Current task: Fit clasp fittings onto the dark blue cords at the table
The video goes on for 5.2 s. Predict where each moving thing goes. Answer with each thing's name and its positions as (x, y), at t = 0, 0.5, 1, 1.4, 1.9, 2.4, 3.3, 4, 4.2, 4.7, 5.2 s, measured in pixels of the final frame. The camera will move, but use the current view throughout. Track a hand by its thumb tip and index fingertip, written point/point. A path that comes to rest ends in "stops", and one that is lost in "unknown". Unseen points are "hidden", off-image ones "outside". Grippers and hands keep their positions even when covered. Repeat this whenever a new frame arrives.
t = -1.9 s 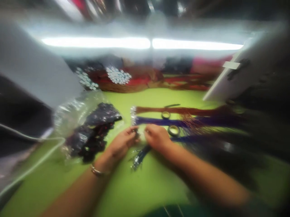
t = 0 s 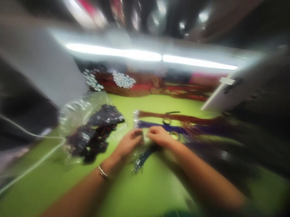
small black clasp fitting: (142, 136) (140, 136) (140, 136) (140, 135) (140, 135) (140, 136) (146, 137) (146, 137) stops
thin brown cord: hidden hidden hidden (143, 113) (146, 109) (156, 110) (152, 134) (151, 136) stops
left hand: (143, 136)/(143, 131) (143, 136)/(142, 132) (143, 136)/(142, 132) (143, 137)/(142, 132) (143, 136)/(142, 132) (143, 137)/(142, 132) (148, 137)/(146, 132) (148, 139)/(147, 133) (148, 139)/(147, 134) (149, 142)/(149, 136) (149, 142)/(149, 135)
right hand: (148, 133)/(149, 137) (144, 115)/(145, 116) (141, 115)/(141, 116) (141, 113)/(144, 115) (147, 109)/(146, 111) (155, 109)/(155, 113) (154, 133)/(156, 138) (152, 135)/(155, 140) (153, 136)/(154, 140) (152, 137)/(155, 141) (153, 138)/(154, 142)

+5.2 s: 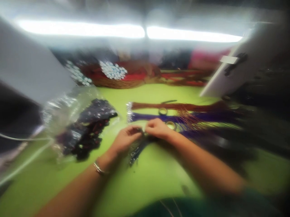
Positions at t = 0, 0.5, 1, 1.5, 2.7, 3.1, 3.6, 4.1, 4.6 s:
small black clasp fitting: hidden hidden hidden hidden hidden (123, 127) (125, 129) (131, 130) (133, 132)
thin brown cord: (145, 130) (146, 129) (214, 118) (207, 109) hidden hidden hidden hidden hidden
left hand: (143, 134)/(143, 128) (143, 134)/(143, 125) (146, 147)/(150, 133) (128, 124)/(130, 125) (109, 121)/(112, 119) (123, 127)/(125, 129) (128, 131)/(129, 129) (132, 130)/(134, 126) (134, 131)/(135, 128)
right hand: (147, 130)/(148, 134) (148, 129)/(148, 133) (218, 124)/(216, 124) (212, 118)/(202, 115) (139, 134)/(138, 134) (139, 131)/(141, 135) (141, 132)/(142, 135) (141, 132)/(142, 137) (140, 134)/(142, 138)

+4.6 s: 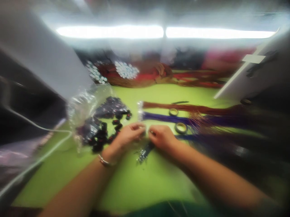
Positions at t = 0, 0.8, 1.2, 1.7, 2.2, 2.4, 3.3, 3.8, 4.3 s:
small black clasp fitting: (144, 130) (145, 131) (146, 135) (143, 128) (144, 128) (144, 128) (144, 127) (146, 128) (144, 125)
left hand: (145, 129)/(145, 126) (148, 134)/(148, 132) (149, 139)/(150, 138) (146, 129)/(146, 126) (144, 129)/(144, 124) (145, 130)/(145, 125) (146, 130)/(145, 125) (148, 130)/(147, 125) (146, 126)/(145, 123)
right hand: (150, 132)/(152, 137) (150, 135)/(152, 139) (145, 122)/(145, 124) (153, 123)/(153, 126) (152, 127)/(153, 132) (152, 128)/(153, 133) (153, 127)/(153, 131) (151, 129)/(152, 132) (149, 108)/(147, 108)

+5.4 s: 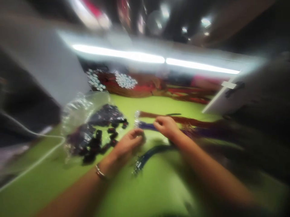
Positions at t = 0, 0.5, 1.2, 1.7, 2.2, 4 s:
thin brown cord: (154, 123) (153, 132) (152, 132) (152, 133) (151, 135) hidden
left hand: (144, 137)/(143, 133) (147, 137)/(145, 132) (146, 137)/(145, 133) (147, 137)/(146, 133) (148, 139)/(148, 135) (115, 140)/(114, 139)
right hand: (155, 122)/(155, 126) (154, 132)/(153, 135) (152, 133)/(152, 135) (154, 133)/(154, 136) (152, 135)/(153, 139) (178, 148)/(171, 146)

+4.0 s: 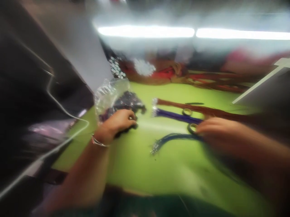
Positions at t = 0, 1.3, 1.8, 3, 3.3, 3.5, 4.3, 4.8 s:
small black clasp fitting: (133, 119) hidden (154, 120) (156, 123) (156, 122) (150, 118) (156, 121) (159, 121)
left hand: (135, 121)/(134, 121) (164, 143)/(170, 140) (159, 124)/(160, 121) (158, 121)/(155, 127) (159, 120)/(157, 126) (153, 113)/(156, 114) (157, 122)/(159, 117) (161, 125)/(161, 119)
right hand: (199, 135)/(191, 132) (166, 114)/(168, 117) (160, 121)/(161, 121) (159, 125)/(161, 129) (161, 123)/(163, 128) (162, 123)/(165, 127) (163, 124)/(166, 128) (162, 125)/(165, 130)

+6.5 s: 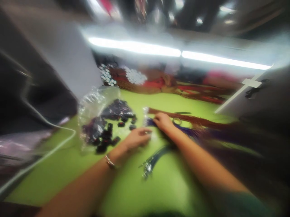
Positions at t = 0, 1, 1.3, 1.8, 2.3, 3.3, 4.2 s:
right hand: (155, 120)/(155, 122) (159, 133)/(158, 137) (158, 134)/(159, 139) (158, 136)/(160, 141) (158, 133)/(158, 136) (165, 116)/(163, 116) (160, 105)/(160, 109)

